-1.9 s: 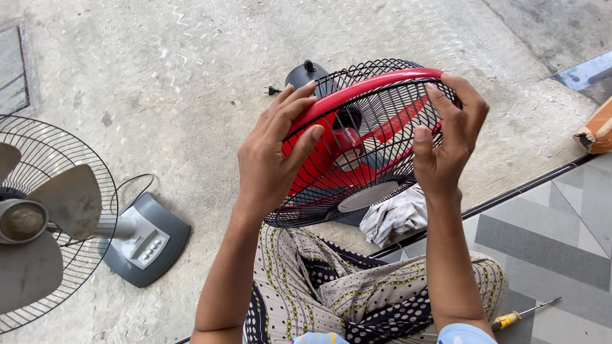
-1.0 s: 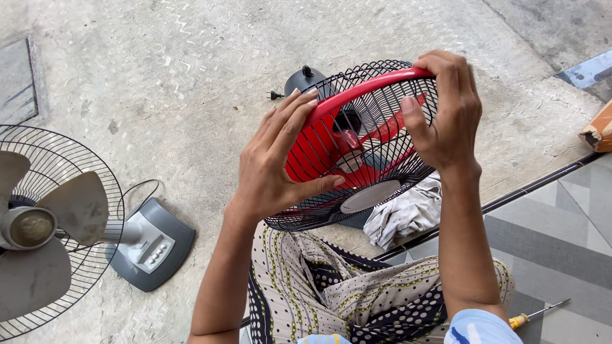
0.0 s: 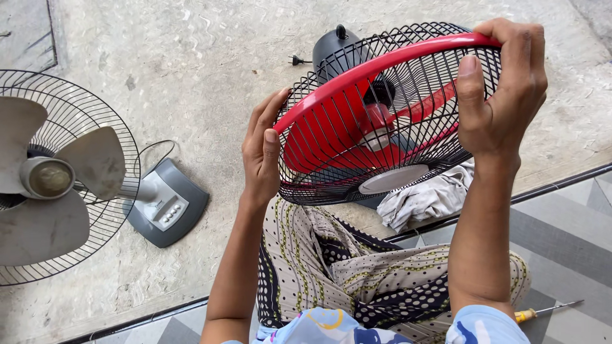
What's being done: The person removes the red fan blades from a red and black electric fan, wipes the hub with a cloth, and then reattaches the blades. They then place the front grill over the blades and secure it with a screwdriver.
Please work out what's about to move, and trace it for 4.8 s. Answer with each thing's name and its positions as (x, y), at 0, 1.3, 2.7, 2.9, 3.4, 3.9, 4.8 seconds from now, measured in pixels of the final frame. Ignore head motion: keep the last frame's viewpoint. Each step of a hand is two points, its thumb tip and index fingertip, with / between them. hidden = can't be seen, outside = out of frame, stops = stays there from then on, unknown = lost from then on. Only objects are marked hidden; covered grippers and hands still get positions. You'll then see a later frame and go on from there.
black wire fan grill with red rim: (382, 132) (384, 128) (382, 131) (383, 131) (379, 133) (377, 133) (390, 144)
left hand: (270, 131)/(286, 95) (403, 167)/(393, 89) (397, 171)/(385, 94) (397, 172)/(385, 92) (400, 168)/(385, 93) (398, 172)/(382, 91) (422, 164)/(462, 83)
right hand: (473, 65)/(478, 46) (445, 134)/(434, 124) (454, 144)/(447, 135) (456, 147)/(449, 135) (465, 136)/(466, 124) (489, 105)/(490, 91) (485, 86)/(479, 80)

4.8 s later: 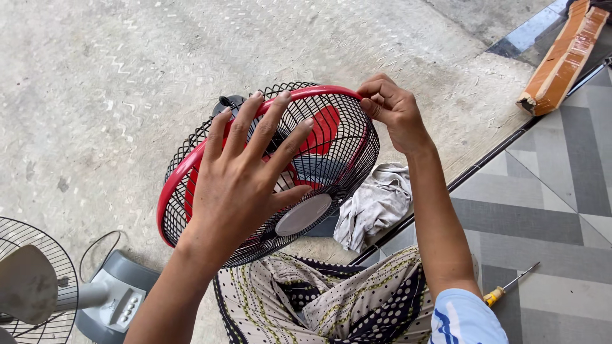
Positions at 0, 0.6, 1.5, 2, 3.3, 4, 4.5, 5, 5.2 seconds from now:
black wire fan grill with red rim: (285, 182) (273, 181) (265, 186) (283, 173) (291, 157) (291, 157) (293, 157) (292, 154) (291, 152)
yellow-handled screwdriver: (503, 290) (503, 290) (503, 290) (503, 290) (492, 256) (490, 192) (374, 175) (383, 177) (386, 156)
left hand: (314, 194)/(311, 120) (308, 193)/(287, 130) (218, 263)/(157, 231) (308, 235)/(303, 222) (524, 245)/(526, 231) (352, 198)/(358, 193) (301, 196)/(309, 188) (303, 197)/(311, 192) (302, 198)/(308, 194)
right hand: (361, 103)/(355, 98) (380, 104)/(372, 82) (394, 145)/(360, 125) (358, 161)/(329, 152) (506, 229)/(499, 229) (487, 180)/(495, 167) (370, 168)/(366, 162) (372, 164)/(364, 163) (388, 165)/(380, 150)

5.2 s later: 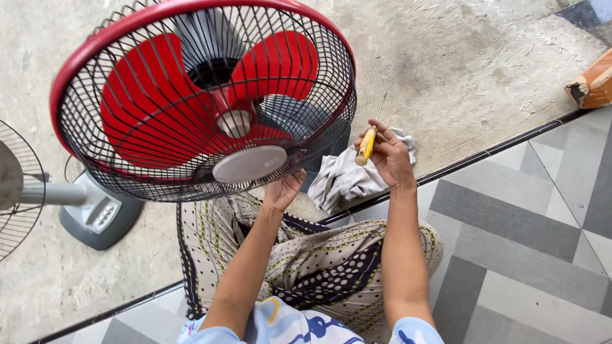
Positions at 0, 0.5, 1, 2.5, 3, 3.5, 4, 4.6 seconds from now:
black wire fan grill with red rim: (222, 113) (228, 117) (231, 115) (235, 114) (234, 109) (237, 103) (236, 108) (234, 108)
yellow-handled screwdriver: (371, 134) (379, 129) (369, 137) (361, 135) (359, 135) (357, 134) stops
left hand: (279, 162)/(286, 160) (280, 163)/(283, 159) (277, 158)/(281, 156) (275, 156)/(279, 153) (273, 153)/(278, 151) stops
right hand: (375, 145)/(371, 126) (373, 127)/(368, 123) (365, 134)/(359, 133) (357, 136)/(357, 130) stops

